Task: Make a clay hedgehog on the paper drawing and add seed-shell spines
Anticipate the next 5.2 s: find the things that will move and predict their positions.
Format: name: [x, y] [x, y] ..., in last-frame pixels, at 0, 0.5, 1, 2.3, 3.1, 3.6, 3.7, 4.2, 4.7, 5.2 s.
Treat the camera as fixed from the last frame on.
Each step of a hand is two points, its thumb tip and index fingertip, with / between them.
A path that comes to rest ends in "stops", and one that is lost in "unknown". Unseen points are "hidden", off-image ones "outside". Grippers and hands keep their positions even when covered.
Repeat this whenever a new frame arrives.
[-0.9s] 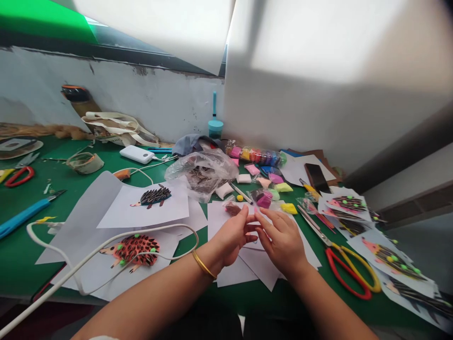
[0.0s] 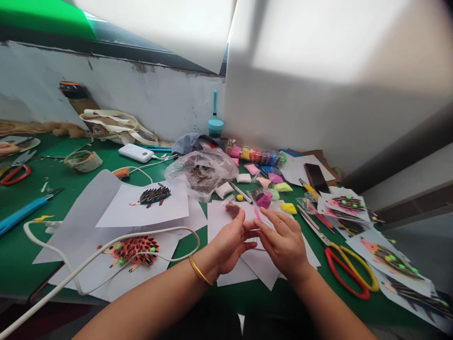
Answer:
left hand: [242, 206]/[268, 225] [256, 256]/[256, 245] [243, 266]/[248, 247] [242, 264]/[246, 249] stops
right hand: [262, 231]/[255, 220] [274, 228]/[274, 233] [247, 240]/[241, 237] [253, 256]/[246, 245] [254, 253]/[246, 247] [256, 251]/[244, 242] [255, 253]/[245, 246] [260, 248]/[247, 237] [252, 238]/[240, 229] [251, 239]/[239, 230]

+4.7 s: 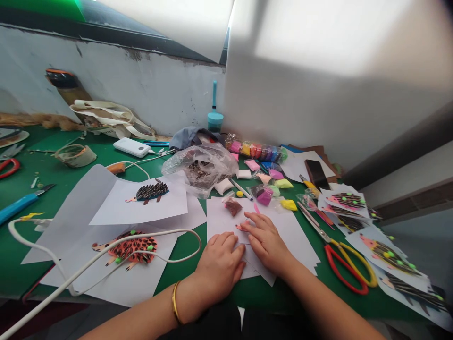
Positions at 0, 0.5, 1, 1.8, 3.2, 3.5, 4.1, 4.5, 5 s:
right hand: [252, 235]/[239, 226] [251, 236]/[238, 227] [250, 237]/[238, 227] [252, 240]/[241, 228] [249, 243]/[239, 235] [249, 243]/[239, 234] [249, 242]/[240, 232] [256, 237]/[246, 223] [269, 210]/[263, 201]

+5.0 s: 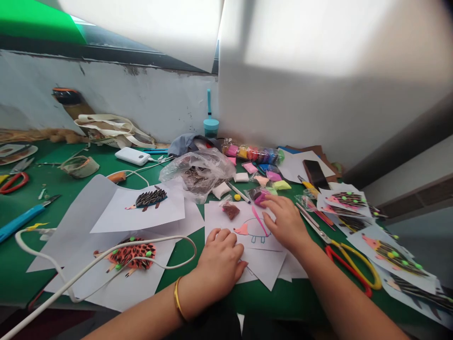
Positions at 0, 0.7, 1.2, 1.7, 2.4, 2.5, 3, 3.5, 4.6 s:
purple clay packet: [261, 198] [270, 197] [278, 206] [279, 203] [280, 197] stops
black clay packet: [253, 194] [253, 194] [253, 194] [254, 192] [253, 205] [253, 206] [254, 207] stops
left hand: [246, 265]/[239, 257] [260, 226]/[250, 230] [232, 195]/[235, 203] [218, 191]/[222, 194] [242, 209]/[244, 209] [241, 208]/[244, 210] [249, 210]/[240, 216] [243, 209]/[242, 210] [240, 206]/[239, 209]
right hand: [265, 212]/[260, 204] [266, 200]/[268, 189] [280, 199]/[279, 193] [258, 196]/[250, 188] [252, 210]/[249, 197] [249, 212]/[247, 195] [249, 214]/[247, 200] [250, 214]/[248, 203] [249, 216]/[248, 207]

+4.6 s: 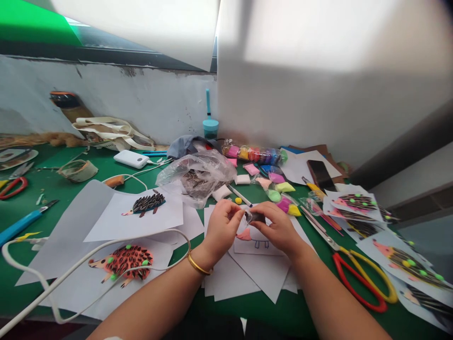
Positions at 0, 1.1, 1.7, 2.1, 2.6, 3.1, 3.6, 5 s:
black clay packet: [256, 217] [258, 201] stops
left hand: [241, 211]/[240, 215] [250, 213]/[246, 218] [246, 210]/[250, 216] [244, 207]/[244, 223] [252, 215]/[247, 220] [250, 213]/[251, 218] [254, 215]/[252, 227] [286, 321]/[267, 301]
right hand: [251, 221]/[249, 213] [263, 204]/[260, 194] [267, 209]/[260, 199] [263, 216]/[255, 208] [262, 218]/[253, 210] [260, 219]/[253, 211] [254, 222]/[250, 217] [253, 232]/[245, 231]

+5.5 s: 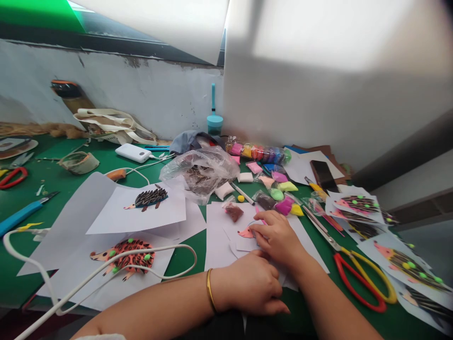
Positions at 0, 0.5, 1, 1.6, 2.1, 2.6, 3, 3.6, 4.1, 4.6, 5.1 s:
brown clay packet: [234, 212] [234, 212] [234, 212] [234, 212] [234, 212] [234, 212] [234, 212] [234, 212] [233, 211] [255, 195] [249, 189]
pink plastic sculpting tool: [264, 214] [264, 214] [264, 214] [264, 214] [264, 214] [264, 214] [267, 212] [276, 216] hidden hidden hidden
left hand: [286, 317]/[267, 297] [285, 317]/[267, 297] [284, 316]/[268, 297] [283, 307]/[267, 294] [283, 308]/[267, 293] [283, 308]/[268, 294] [283, 308]/[267, 294] [277, 278]/[264, 275] [274, 260]/[264, 263] [247, 221]/[246, 221] [234, 210]/[235, 212]
right hand: [257, 230]/[249, 230] [258, 230]/[250, 230] [259, 230]/[250, 230] [257, 231]/[248, 232] [258, 231]/[249, 231] [273, 218]/[267, 214] [274, 218]/[268, 215] [280, 212]/[278, 213] [239, 212]/[240, 202] [257, 197]/[254, 200] [251, 189]/[253, 188]

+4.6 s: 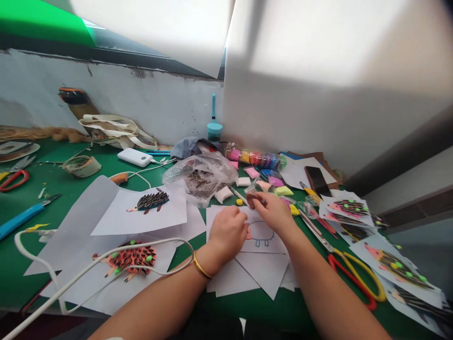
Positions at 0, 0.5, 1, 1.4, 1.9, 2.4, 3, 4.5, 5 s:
paper with hedgehog outline drawing: [260, 236] [260, 236] [257, 236] [253, 236] [255, 239] [255, 239] [255, 239] [253, 229] [252, 227]
small piece of magenta clay: hidden hidden [239, 205] [244, 213] [251, 223] [252, 222] [253, 226] [260, 217] [248, 230]
left hand: [246, 224]/[245, 224] [233, 213]/[234, 215] [245, 207]/[243, 202] [245, 208]/[246, 214] [254, 218]/[251, 229] [254, 218]/[250, 225] [256, 218]/[254, 230] [244, 233]/[241, 212] [252, 230]/[251, 232]
right hand: [255, 201]/[252, 204] [249, 193]/[251, 192] [267, 243]/[264, 220] [257, 236]/[255, 216] [254, 224]/[252, 225] [256, 226]/[252, 225] [255, 227]/[252, 226] [263, 218]/[260, 217] [252, 230]/[251, 231]

